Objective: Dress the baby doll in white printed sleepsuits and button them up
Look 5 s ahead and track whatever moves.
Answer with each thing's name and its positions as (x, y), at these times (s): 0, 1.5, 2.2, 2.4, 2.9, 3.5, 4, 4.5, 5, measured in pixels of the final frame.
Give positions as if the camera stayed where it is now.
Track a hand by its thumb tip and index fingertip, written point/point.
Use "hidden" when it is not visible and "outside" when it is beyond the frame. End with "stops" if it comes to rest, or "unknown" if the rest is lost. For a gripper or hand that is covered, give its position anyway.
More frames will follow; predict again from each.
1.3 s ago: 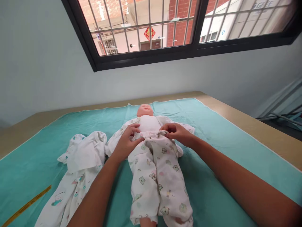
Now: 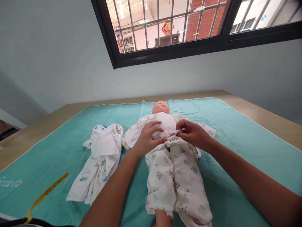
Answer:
white printed baby pants: (176, 173) (171, 160) (171, 159) (172, 162) (174, 164) (172, 162) (172, 159) (173, 160) (177, 157)
left hand: (166, 139)/(164, 134) (156, 119)/(157, 116) (162, 114)/(157, 118) (161, 118)/(156, 121) (156, 130)/(152, 132) (155, 125)/(151, 126) (152, 123)/(151, 123) (154, 141)/(157, 135) (157, 138)/(160, 135)
right hand: (178, 134)/(178, 132) (168, 118)/(173, 121) (178, 127)/(183, 128) (178, 127)/(186, 130) (185, 133)/(184, 132) (181, 129)/(181, 127) (178, 122)/(180, 122) (182, 134)/(180, 130) (182, 129)/(183, 127)

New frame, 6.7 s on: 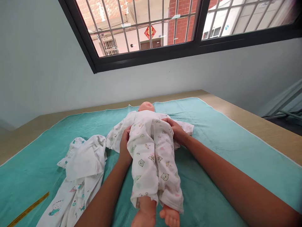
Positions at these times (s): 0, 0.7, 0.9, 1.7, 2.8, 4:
white printed baby pants: (154, 158) (158, 159) (154, 162) (157, 170) (154, 165) (150, 161)
right hand: (162, 129)/(162, 125) (162, 129)/(164, 126) (162, 132)/(162, 128) (160, 134)/(158, 133) (154, 119)/(159, 120) (157, 118)/(160, 120)

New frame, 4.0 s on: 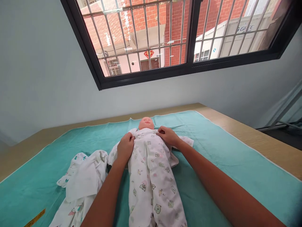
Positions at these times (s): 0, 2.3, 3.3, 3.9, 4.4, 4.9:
white printed baby pants: (152, 178) (155, 200) (151, 191) (152, 202) (153, 195) (152, 195)
white printed button-up baby shirt: (148, 137) (149, 148) (149, 151) stops
left hand: (133, 137)/(132, 141) (146, 138)/(147, 131) outside outside outside outside
right hand: (157, 132)/(160, 134) (148, 135)/(142, 132) outside outside outside outside

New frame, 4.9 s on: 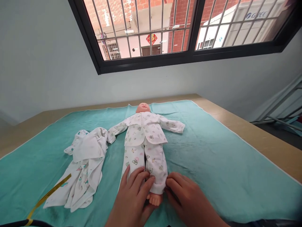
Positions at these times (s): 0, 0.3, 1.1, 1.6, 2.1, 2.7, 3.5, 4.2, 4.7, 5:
white printed baby pants: (145, 163) (146, 165) (146, 172) stops
left hand: (156, 198)/(156, 181) (159, 196)/(159, 186) (132, 144)/(134, 147) (141, 145)/(144, 148) (139, 114)/(140, 116) (138, 109)/(137, 108) (143, 129)/(136, 132) (139, 123)/(140, 128) (140, 123)/(139, 130) (139, 124)/(138, 126)
right hand: (169, 189)/(167, 193) (171, 215)/(176, 223) (147, 134)/(152, 140) (146, 132)/(153, 141) unknown

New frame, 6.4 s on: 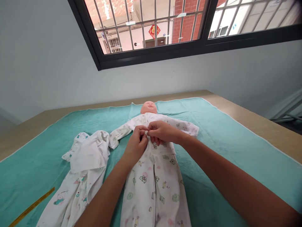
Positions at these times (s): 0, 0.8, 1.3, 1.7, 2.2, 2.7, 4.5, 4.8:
left hand: (148, 135)/(148, 130) (144, 125)/(145, 124) (151, 117)/(148, 123) (152, 118)/(147, 122) (150, 117)/(146, 122) (150, 118)/(147, 123) (149, 114)/(148, 117) (147, 109)/(147, 112)
right hand: (149, 134)/(152, 135) (153, 120)/(156, 125) stops

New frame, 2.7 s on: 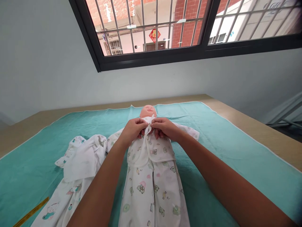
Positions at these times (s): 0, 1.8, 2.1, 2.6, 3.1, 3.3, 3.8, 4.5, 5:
left hand: (150, 124)/(146, 128) (148, 118)/(148, 122) (147, 114)/(146, 117) (146, 115)/(146, 116) (146, 115)/(146, 116) (146, 116)/(146, 117) (147, 116)/(148, 118) (145, 115)/(146, 115) (142, 118)/(146, 115)

